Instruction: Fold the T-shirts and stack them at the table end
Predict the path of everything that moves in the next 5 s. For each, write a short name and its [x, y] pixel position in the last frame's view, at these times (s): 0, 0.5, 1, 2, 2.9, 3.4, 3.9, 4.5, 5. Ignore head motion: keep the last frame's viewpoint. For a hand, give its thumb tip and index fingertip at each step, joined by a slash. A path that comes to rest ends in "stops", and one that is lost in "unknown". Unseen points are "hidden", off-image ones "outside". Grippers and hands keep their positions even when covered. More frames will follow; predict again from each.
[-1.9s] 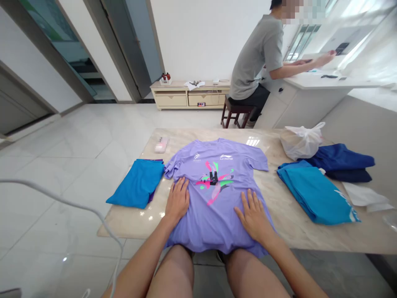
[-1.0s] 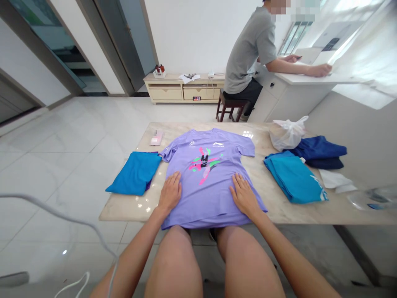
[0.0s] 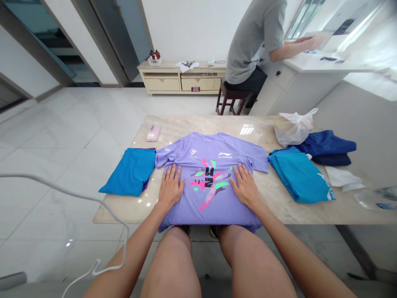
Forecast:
lavender printed T-shirt: [209, 178] [209, 190] [214, 189] [212, 195] [208, 192] [209, 190] [207, 188] stops
folded blue T-shirt stack: [131, 172] [131, 172] [135, 164] [136, 158] stops
left hand: [182, 179]/[180, 167] [175, 202]/[177, 190] [145, 172]/[142, 163] [161, 188]/[163, 185] [147, 170]/[145, 166] [182, 181]/[180, 170] [179, 190]/[179, 176] [159, 197]/[163, 185] [159, 198]/[164, 187]
right hand: [231, 178]/[234, 167] [239, 201]/[239, 187] [240, 200]/[238, 185] [263, 186]/[257, 181] [257, 172]/[260, 165] [238, 177]/[246, 167] [235, 189]/[238, 175] [265, 172]/[270, 172] [262, 164]/[267, 160]

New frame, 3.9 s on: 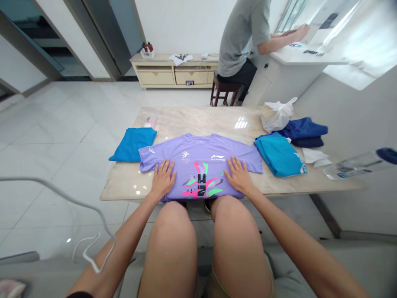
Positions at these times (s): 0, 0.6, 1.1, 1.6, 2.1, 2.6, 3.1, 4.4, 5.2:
left hand: [175, 171]/[175, 160] [158, 177]/[161, 168] [158, 178]/[162, 170] [158, 178]/[162, 170] [159, 178]/[163, 167] [160, 179]/[163, 171] unknown
right hand: [225, 169]/[228, 158] [252, 154]/[257, 155] [248, 147]/[254, 143] [221, 136]/[224, 133] [215, 162]/[216, 152] [223, 162]/[223, 153] [248, 164]/[248, 159] [247, 165]/[247, 162] [225, 152]/[224, 144]

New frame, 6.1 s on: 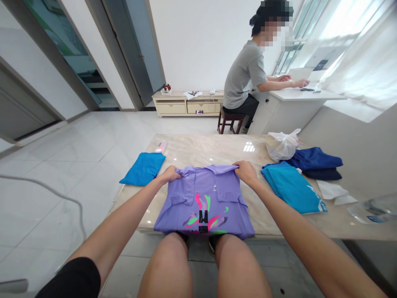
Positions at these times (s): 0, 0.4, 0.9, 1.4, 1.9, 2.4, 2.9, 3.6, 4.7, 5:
lavender printed T-shirt: [203, 201] [205, 185] [206, 187] [204, 164] [204, 178] [203, 178] [206, 194] [209, 201] [212, 202] [213, 202]
left hand: [182, 178]/[181, 178] [182, 142]/[180, 140] [182, 152]/[183, 150] [179, 140]/[182, 139] [173, 184]/[183, 185] [184, 181]/[184, 173] [184, 200]/[183, 188] [194, 195]/[190, 191] [184, 180]/[182, 177] [184, 172]/[182, 171]
right hand: [237, 170]/[231, 167] [239, 138]/[235, 135] [236, 144]/[233, 144] [238, 135]/[233, 134] [237, 186]/[230, 186] [229, 184]/[227, 175] [229, 204]/[230, 190] [240, 183]/[243, 183] [244, 182]/[244, 182] [248, 184]/[248, 185]

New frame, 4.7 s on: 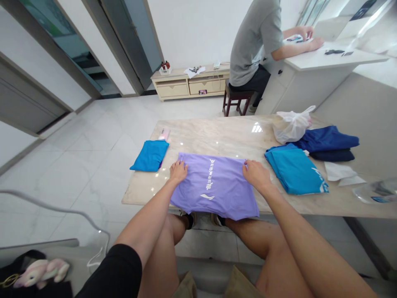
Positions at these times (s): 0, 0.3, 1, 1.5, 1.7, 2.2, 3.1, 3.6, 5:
lavender printed T-shirt: [213, 185] [214, 184] [214, 184] [214, 184] [213, 185] [208, 183] [210, 184] [210, 182] [195, 181]
left hand: [186, 165]/[185, 163] [186, 158]/[184, 157] [191, 167]/[190, 161] [190, 172]/[190, 167] [192, 175]/[191, 172] [201, 175]/[199, 173] [242, 211]/[245, 209] [253, 208]/[253, 204] [210, 180]/[206, 175]
right hand: [244, 166]/[245, 166] [248, 168]/[248, 168] [239, 175]/[240, 166] [249, 167]/[252, 164] [246, 167]/[248, 166] [225, 163]/[228, 167] [255, 171]/[252, 171] [260, 174]/[258, 174] [217, 155]/[218, 154]

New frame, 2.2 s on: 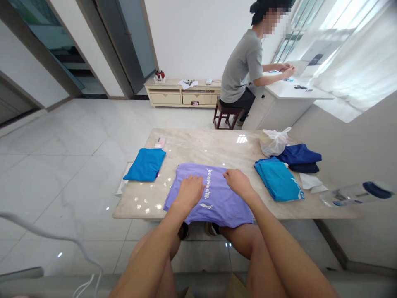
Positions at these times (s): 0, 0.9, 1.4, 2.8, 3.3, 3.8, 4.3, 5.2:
lavender printed T-shirt: [210, 194] [208, 195] [208, 192] [194, 191] [197, 192] [197, 192] [198, 190] [194, 193]
left hand: [204, 186]/[201, 183] [240, 220]/[241, 218] [248, 217]/[247, 212] [211, 191]/[206, 186] [215, 192]/[214, 195] [210, 198]/[212, 198] [207, 205]/[210, 205] [179, 196]/[177, 197]
right hand: [225, 175]/[226, 178] [249, 182]/[246, 182] [252, 185]/[250, 184] [216, 167]/[217, 165] [221, 161]/[231, 157] [222, 167]/[223, 167] [226, 163]/[228, 162] [211, 173]/[211, 173]

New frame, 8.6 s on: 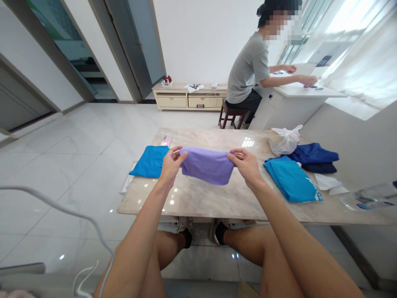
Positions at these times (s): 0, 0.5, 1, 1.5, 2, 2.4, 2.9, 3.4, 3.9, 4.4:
lavender printed T-shirt: [207, 165] [204, 164] [208, 166] [213, 171] [226, 171] [217, 168] [205, 190] [205, 189] [203, 192] [201, 198]
left hand: [189, 152]/[183, 148] [187, 155]/[180, 148] [190, 158]/[186, 154] [193, 159]/[187, 160] [211, 171]/[204, 159] [209, 177]/[207, 173] [183, 174]/[185, 170] [193, 198]/[195, 181] [192, 188]/[195, 187] [188, 201]/[191, 191]
right hand: [225, 154]/[229, 153] [225, 155]/[229, 153] [228, 155]/[231, 152] [231, 155]/[233, 155] [227, 151]/[227, 152] [227, 146]/[228, 147] [232, 169]/[230, 169] [211, 188]/[210, 186] [218, 194]/[213, 195] [211, 210]/[205, 197]

